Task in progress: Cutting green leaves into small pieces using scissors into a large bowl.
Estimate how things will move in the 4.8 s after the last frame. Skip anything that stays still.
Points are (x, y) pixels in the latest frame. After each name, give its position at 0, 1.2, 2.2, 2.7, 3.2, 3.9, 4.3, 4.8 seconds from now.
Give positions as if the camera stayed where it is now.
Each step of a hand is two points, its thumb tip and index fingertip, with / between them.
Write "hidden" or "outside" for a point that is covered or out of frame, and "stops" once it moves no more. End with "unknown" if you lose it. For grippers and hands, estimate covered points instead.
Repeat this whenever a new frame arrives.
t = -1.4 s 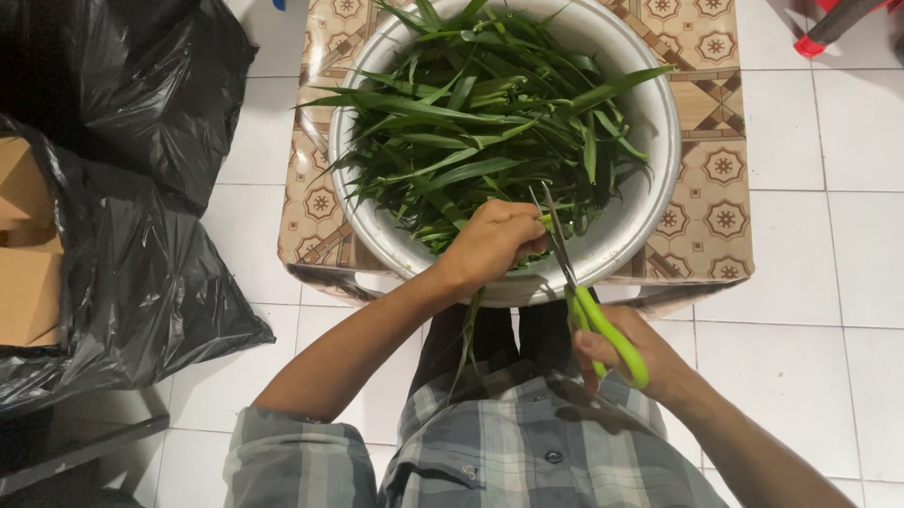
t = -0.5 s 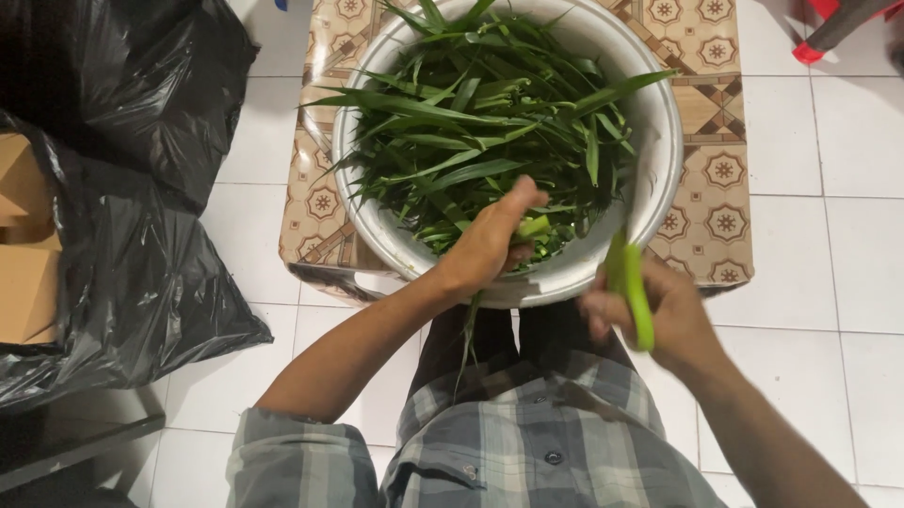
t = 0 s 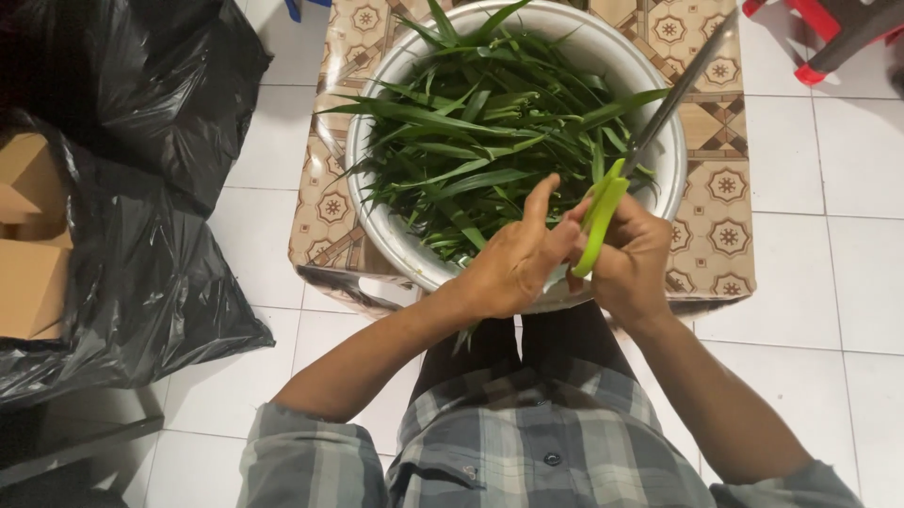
green-handled scissors: (624, 169) (596, 285) (592, 285) (586, 280) (583, 280) (579, 280) (579, 284) (657, 182)
small bunch of long green leaves: (554, 243) (549, 219) (539, 218) (542, 221) (546, 222) (544, 227) (543, 230) (564, 237)
left hand: (566, 224)/(564, 179) (530, 222)/(538, 234) (525, 225)/(532, 235) (535, 227)/(544, 237) (534, 226)/(541, 235) (541, 225)/(543, 236) (536, 226)/(544, 231) (561, 240)/(570, 185)
right hand: (556, 234)/(570, 219) (598, 335)/(596, 348) (595, 328)/(596, 358) (587, 323)/(586, 353) (581, 324)/(601, 359) (580, 324)/(588, 356) (577, 334)/(593, 355) (583, 246)/(590, 221)

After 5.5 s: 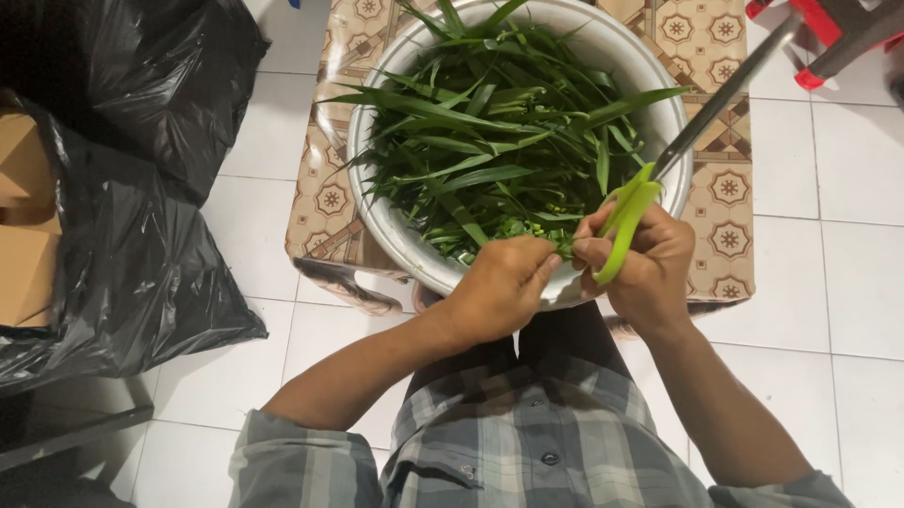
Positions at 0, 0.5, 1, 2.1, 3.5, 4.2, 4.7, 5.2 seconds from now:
green-handled scissors: (655, 172) (594, 292) (592, 277) (583, 283) (640, 182) (639, 189) (622, 238) (588, 274)
small bunch of long green leaves: (562, 248) (549, 208) (560, 224) (555, 238) (563, 246) (555, 258) (538, 203) (552, 219)
left hand: (557, 258)/(557, 263) (540, 217)/(548, 233) (556, 234)/(566, 247) (557, 236)/(555, 255) (560, 255)/(569, 184) (539, 253)/(546, 272) (519, 207)/(535, 219) (536, 221)/(543, 236)
right hand: (576, 241)/(590, 227) (598, 345)/(594, 351) (596, 328)/(591, 343) (581, 330)/(593, 357) (569, 238)/(583, 220) (569, 247)/(587, 225) (609, 293)/(601, 302) (583, 329)/(584, 349)

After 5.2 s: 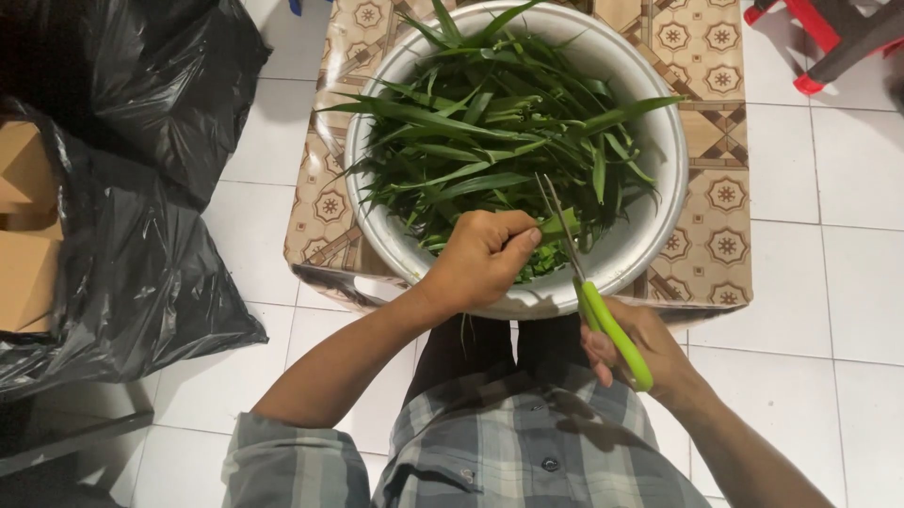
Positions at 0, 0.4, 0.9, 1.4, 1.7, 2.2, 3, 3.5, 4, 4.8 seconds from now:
green-handled scissors: (583, 282) (585, 284) (583, 286) (576, 286) (578, 287) (584, 282) (570, 289) (568, 291) (664, 199) (654, 202)
small bunch of long green leaves: (548, 227) (548, 230) (543, 229) (547, 229) (549, 230) (546, 228) (538, 233) (537, 236) (565, 256) (548, 273)
left hand: (532, 229)/(540, 244) (537, 233)/(537, 253) (530, 228)/(536, 242) (544, 231)/(543, 250) (546, 233)/(544, 251) (540, 228)/(546, 243) (534, 235)/(539, 253) (533, 233)/(540, 250) (559, 258)/(574, 189) (544, 259)/(549, 276)
right hand: (578, 337)/(580, 357) (583, 333)/(584, 355) (583, 335)/(588, 363) (583, 331)/(574, 357) (585, 330)/(573, 356) (586, 325)/(581, 355) (563, 336)/(576, 364) (565, 340)/(578, 366) (575, 263)/(580, 239) (578, 262)/(592, 240)

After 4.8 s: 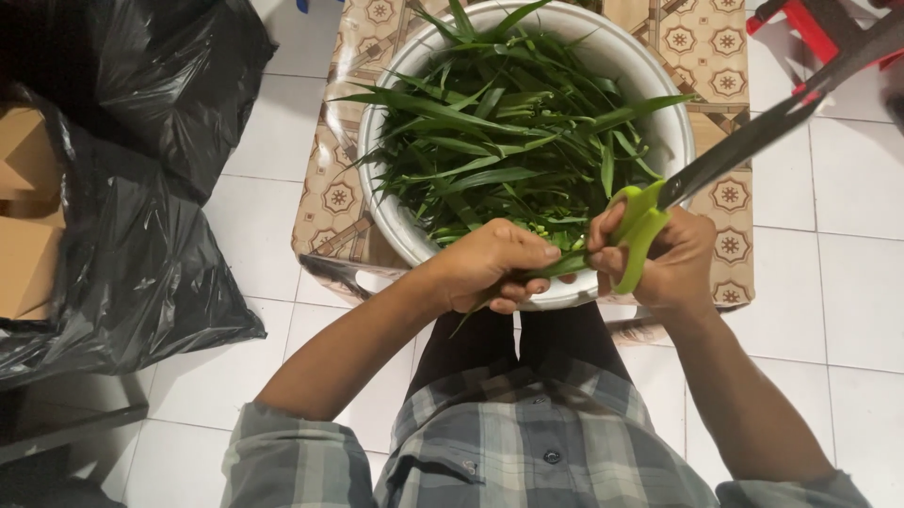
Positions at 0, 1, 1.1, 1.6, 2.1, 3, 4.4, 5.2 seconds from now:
green-handled scissors: (667, 193) (600, 284) (595, 281) (598, 273) (588, 279) (742, 164) (597, 159) (667, 248)
small bunch of long green leaves: (559, 264) (548, 201) (552, 212) (556, 220) (559, 219) (589, 183) (589, 265) (512, 153)
left hand: (555, 250)/(560, 267) (532, 213)/(538, 218) (539, 219)/(546, 224) (548, 225)/(555, 232) (553, 226)/(561, 233) (583, 193)/(597, 186) (569, 242)/(577, 232) (484, 165)/(487, 156)
right hand: (589, 253)/(605, 231) (605, 339)/(602, 347) (597, 333)/(598, 347) (603, 320)/(611, 346) (590, 328)/(589, 350) (627, 234)/(634, 198) (560, 245)/(575, 227) (683, 301)/(636, 289)

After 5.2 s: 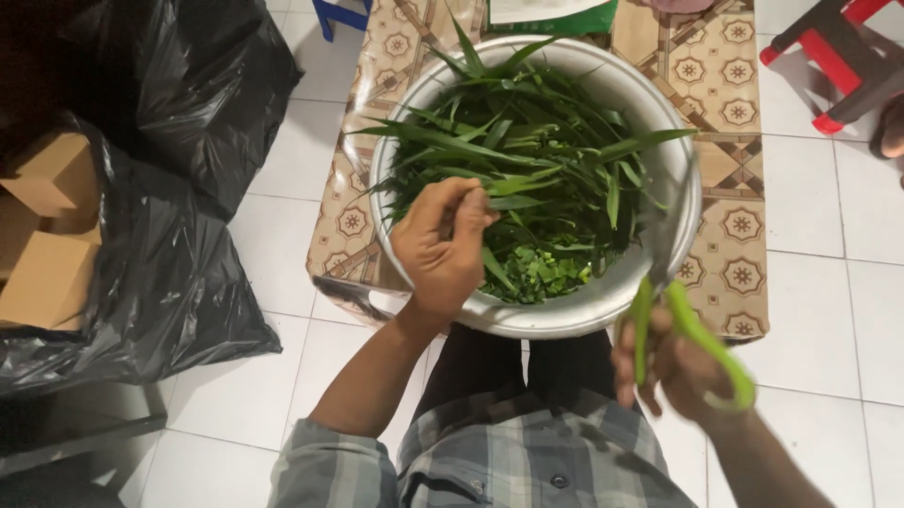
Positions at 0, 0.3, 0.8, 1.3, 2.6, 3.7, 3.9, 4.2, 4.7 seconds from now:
green-handled scissors: (661, 279) (599, 331) (597, 329) (603, 312) (587, 310) (581, 303) (583, 301) (580, 314) (583, 294)
small bunch of long green leaves: (506, 186) (515, 194) (518, 222) (495, 246) (518, 252) (519, 235) (517, 235) (505, 214) (514, 214)
left hand: (479, 197)/(482, 189) (486, 222)/(486, 209) (484, 251)/(484, 242) (455, 257)/(454, 245) (487, 269)/(489, 260) (489, 252)/(489, 243) (487, 252)/(487, 244) (469, 229)/(472, 220) (483, 220)/(485, 215)
right hand: (676, 332)/(631, 318) (618, 396)/(587, 402) (622, 403)/(585, 403) (624, 383)/(588, 384) (598, 370)/(584, 384) (594, 367)/(573, 376) (586, 361)/(581, 380) (592, 379)/(571, 384) (578, 357)/(566, 358)

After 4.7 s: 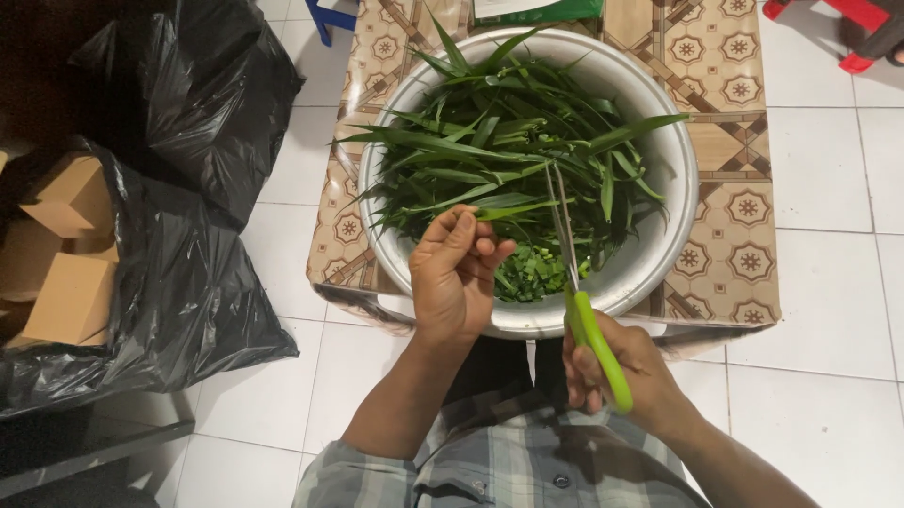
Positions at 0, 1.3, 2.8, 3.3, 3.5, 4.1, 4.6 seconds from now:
green-handled scissors: (576, 291) (568, 285) (555, 317) (566, 295) (566, 294) (577, 316) (576, 294)
small bunch of long green leaves: (501, 212) (502, 218) (496, 204) (512, 227) (514, 229) (519, 223) (521, 224)
left hand: (470, 221)/(472, 215) (467, 229)/(470, 219) (464, 215)/(464, 208) (481, 246)/(485, 236) (482, 248)/(486, 240) (494, 243)/(496, 234) (499, 239)/(501, 231)
right hand: (572, 355)/(562, 357) (570, 347)/(563, 357) (569, 384)/(550, 375) (574, 358)/(556, 360) (572, 356)/(564, 368) (602, 381)/(564, 383) (574, 353)/(579, 372)

